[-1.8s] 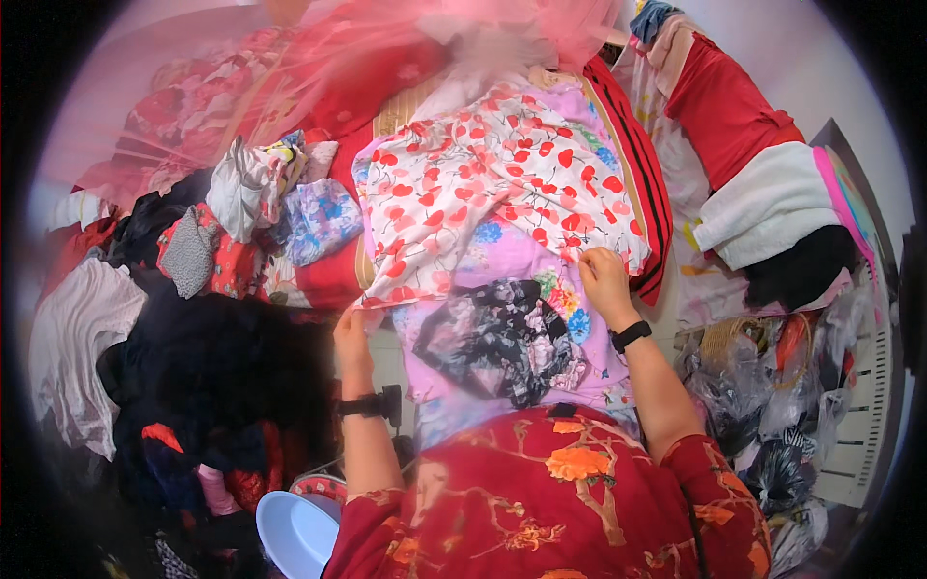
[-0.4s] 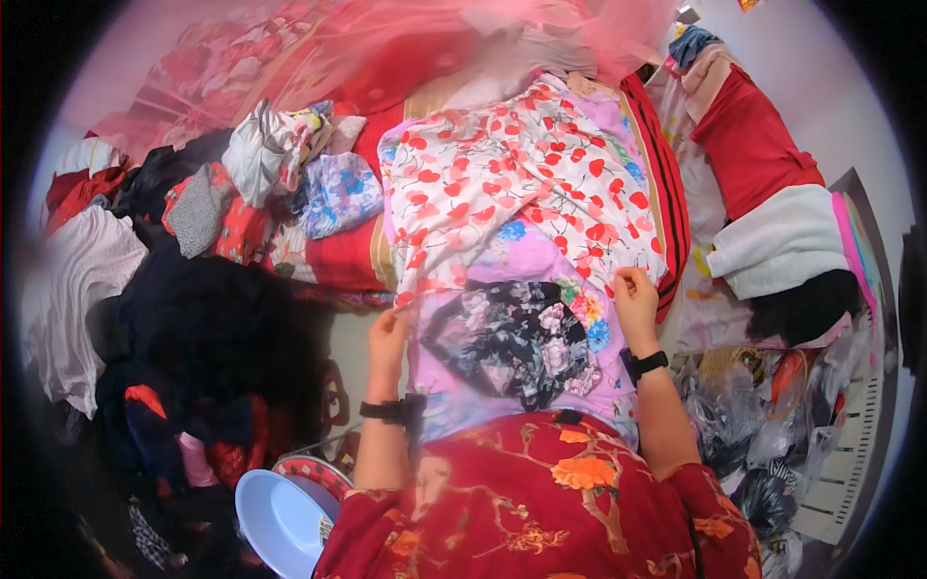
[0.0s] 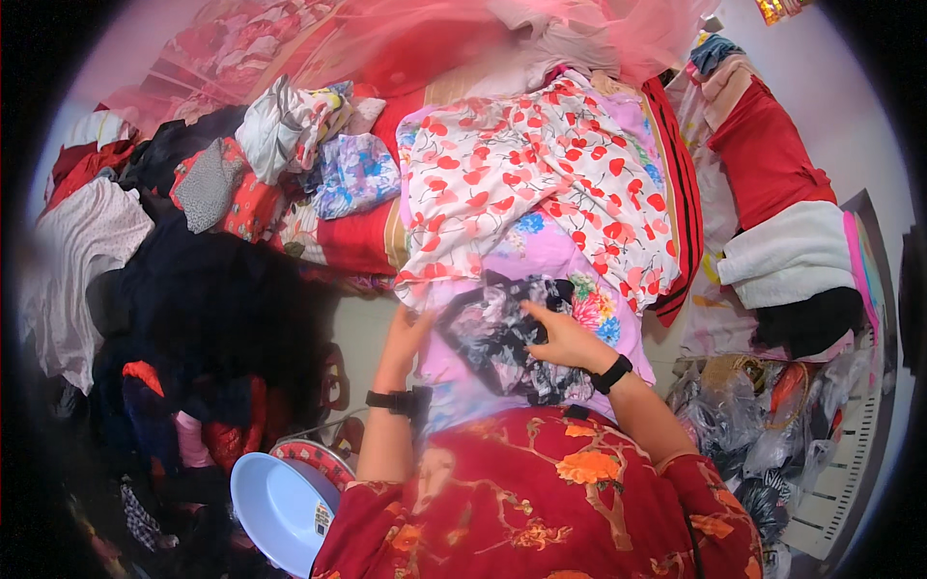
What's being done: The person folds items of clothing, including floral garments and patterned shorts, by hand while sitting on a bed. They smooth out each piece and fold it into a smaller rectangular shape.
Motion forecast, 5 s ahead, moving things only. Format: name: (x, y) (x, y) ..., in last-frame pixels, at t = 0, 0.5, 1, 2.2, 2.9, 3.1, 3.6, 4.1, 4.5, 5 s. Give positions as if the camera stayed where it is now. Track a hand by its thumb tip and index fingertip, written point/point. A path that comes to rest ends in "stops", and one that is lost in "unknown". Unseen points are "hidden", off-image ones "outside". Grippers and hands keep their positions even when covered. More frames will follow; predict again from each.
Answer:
white cherry-print shorts: (533, 171) (533, 171) (516, 178) (526, 196) (551, 186) (556, 187) (549, 200) (539, 201) (551, 201) (578, 210)
black floral garment: (514, 337) (525, 354) (530, 362) stops
left hand: (433, 309)/(424, 290) (417, 326)/(410, 303) (422, 326)/(413, 301) (394, 295)/(397, 295) (364, 272)/(369, 273) (367, 275)/(371, 274) (382, 285)/(383, 284) (389, 280)/(385, 271) (604, 315)/(606, 296) (606, 313)/(601, 303)
right hand: (527, 344)/(526, 302) (524, 334)/(516, 310) (474, 258)/(480, 252) (530, 295)/(534, 292) (629, 288)/(631, 280) (622, 314)/(620, 302) (639, 282)/(644, 283) (655, 285)/(656, 283) (628, 301)/(646, 274) (624, 315)/(643, 278)

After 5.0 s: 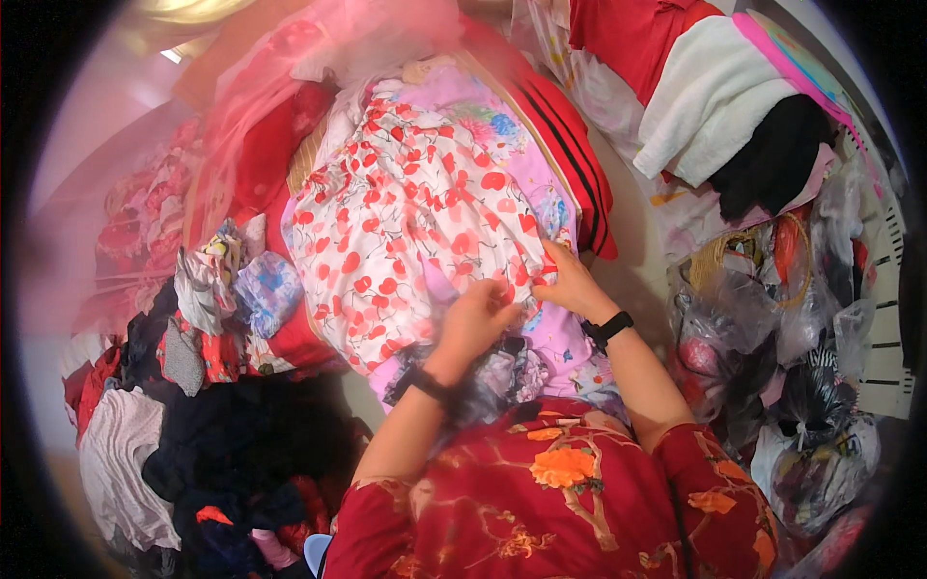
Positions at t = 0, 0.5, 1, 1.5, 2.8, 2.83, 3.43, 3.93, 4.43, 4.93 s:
white cherry-print shorts: (413, 229) (413, 233) (424, 231) (414, 227) (382, 230) (373, 236) (415, 207) (412, 213) (445, 228) (396, 328)
left hand: (508, 298)/(503, 290) (493, 295)/(490, 287) (498, 311)/(494, 304) (463, 316)/(465, 308) (326, 345)/(332, 340) (325, 338)/(332, 332) (354, 317)/(337, 312) (296, 342)/(295, 343) (395, 223)/(388, 216) (227, 311)/(238, 303)
right hand: (535, 286)/(541, 236) (530, 268)/(533, 230) (600, 235)/(597, 223) (604, 240)/(603, 237) (466, 307)/(461, 278) (437, 328)/(430, 290) (446, 256)/(448, 242) (499, 264)/(497, 252) (545, 394)/(543, 381) (578, 422)/(573, 401)

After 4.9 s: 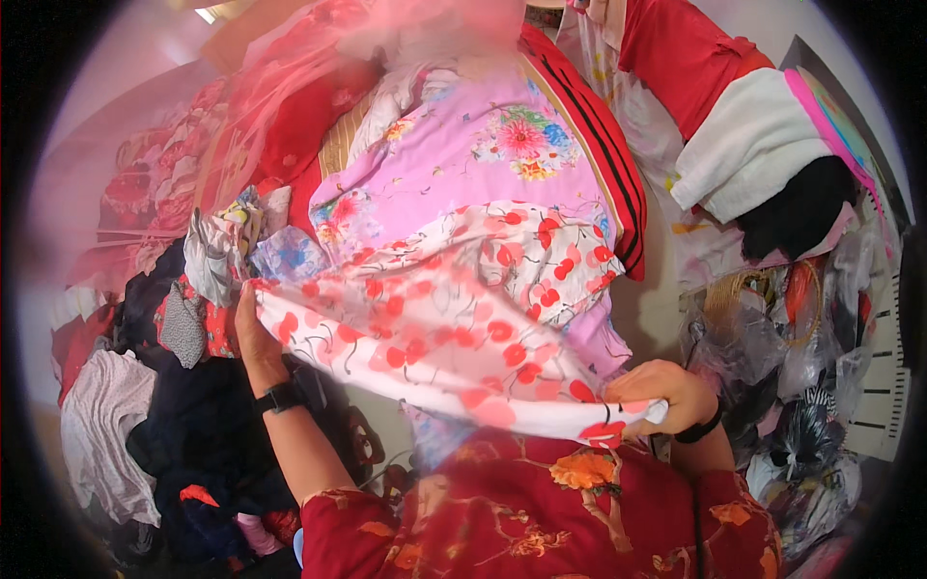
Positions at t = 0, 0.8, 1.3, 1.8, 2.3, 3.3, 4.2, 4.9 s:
white cherry-print shorts: (449, 326) (481, 290) (481, 288) (443, 175) (484, 228) (402, 242) (396, 252) (414, 338)
left hand: (247, 283)/(261, 276) (356, 247)/(353, 234) (353, 241)/(353, 240) (260, 222)/(265, 215) (412, 287)/(410, 270) (488, 321)/(483, 294) (450, 315)/(468, 308) (393, 398)/(396, 383)
right hand: (623, 432)/(618, 413) (607, 271)/(605, 266) (624, 252)/(622, 250) (669, 168)/(665, 155) (632, 256)/(631, 250) (397, 303)/(388, 297) (435, 282)/(446, 291) (483, 300)/(497, 296)

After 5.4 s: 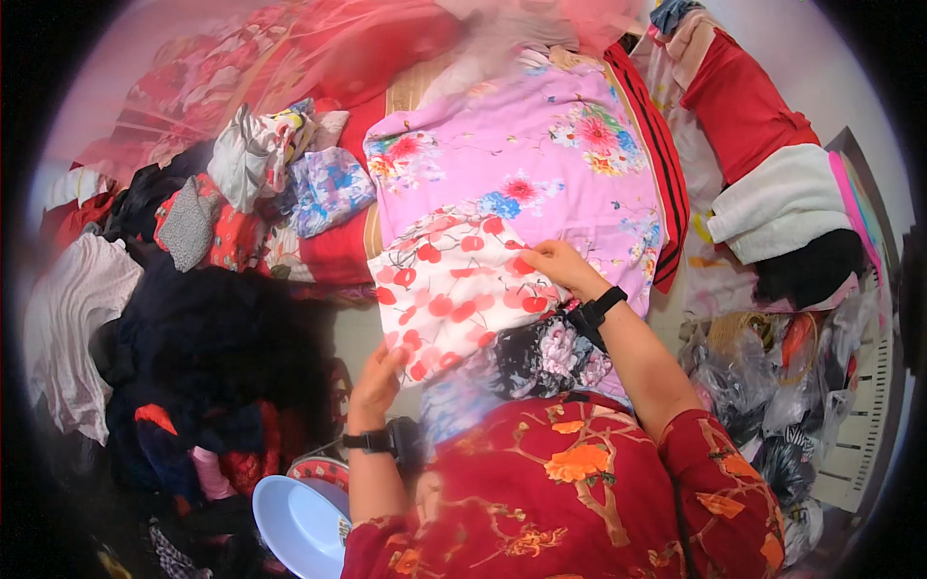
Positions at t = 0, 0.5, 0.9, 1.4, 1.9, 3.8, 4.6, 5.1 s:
white cherry-print shorts: (461, 289) (452, 284) (473, 280) (177, 152) (197, 202) stops
beige shorts: (565, 59) (565, 59) (565, 59) (565, 59) (565, 59) (692, 73) (643, 115) (551, 176)
left hand: (401, 344)/(411, 332) (381, 307)/(355, 268) (392, 309)/(390, 290) (130, 184)/(128, 182) (312, 239)/(312, 235) (457, 198)/(449, 167) (577, 236)/(569, 196) (444, 252)/(441, 230)
right hand: (524, 251)/(527, 259) (518, 236)/(510, 234) (548, 213)/(536, 213) (584, 223)/(582, 231) (576, 253)/(578, 259) (736, 25)/(737, 25) (729, 10)/outside (675, 84)/(670, 71)

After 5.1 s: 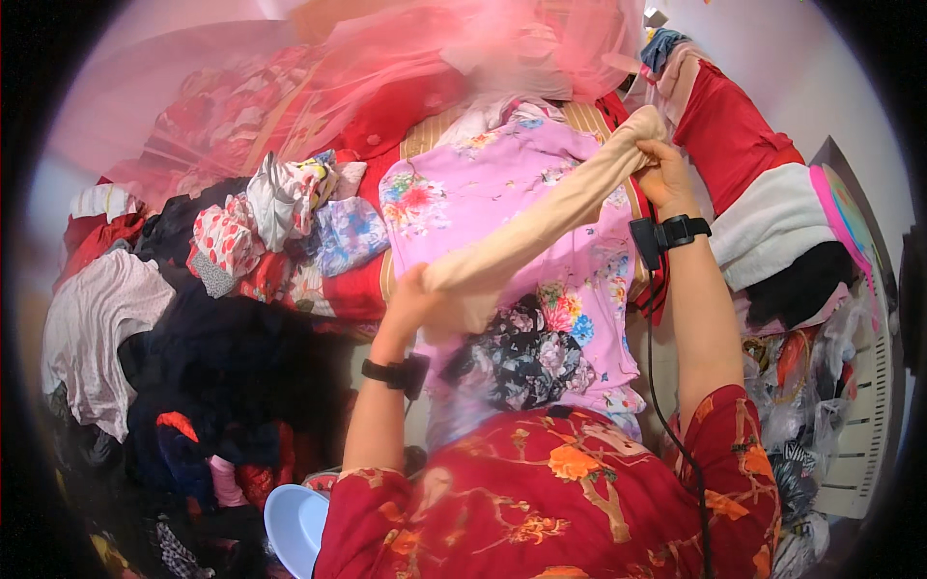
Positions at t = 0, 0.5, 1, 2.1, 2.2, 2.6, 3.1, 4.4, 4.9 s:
beige shorts: (536, 224) (528, 266) (520, 272) (480, 163) (499, 193) (509, 219) (502, 227) (509, 229) (513, 242)
left hand: (449, 288)/(447, 269) (460, 340)/(461, 327) (402, 322)/(407, 306) (261, 157)/(277, 138) (308, 143)/(320, 133) (419, 206)/(414, 197) (475, 319)/(476, 304) (406, 318)/(410, 312) (479, 336)/(477, 332)
right hand: (644, 134)/(640, 121) (586, 238)/(586, 233) (530, 258)/(528, 255) (670, 79)/(650, 49) (653, 93)/(636, 69) (604, 180)/(605, 170) (566, 302)/(575, 280) (628, 270)/(627, 261) (532, 336)/(524, 298)

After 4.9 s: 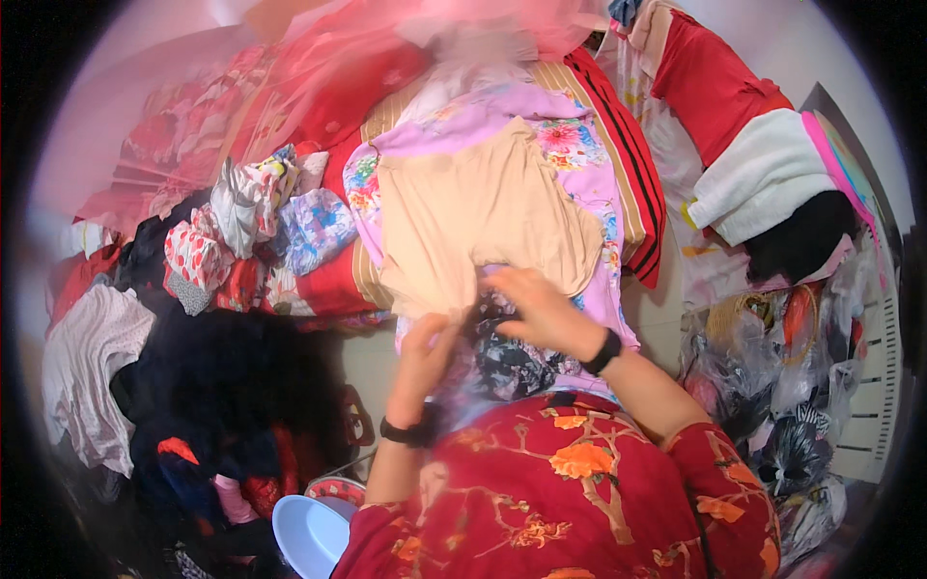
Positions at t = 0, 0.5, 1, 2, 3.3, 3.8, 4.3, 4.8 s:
beige shorts: (481, 217) (482, 221) (487, 219) (523, 222) (536, 198) (527, 217) (537, 225) (524, 235)
left hand: (452, 325)/(450, 321) (394, 278)/(386, 272) (366, 272)/(367, 274) (476, 204)/(465, 181) (573, 219)/(566, 203) (545, 240)/(550, 234) (535, 274)/(543, 258) (527, 288)/(540, 277)
right hand: (510, 319)/(496, 279) (465, 328)/(468, 323) (491, 311)/(484, 302) (601, 223)/(605, 218) (573, 254)/(574, 240) (598, 233)/(599, 234) (601, 269)/(589, 254) (577, 301)/(566, 288)

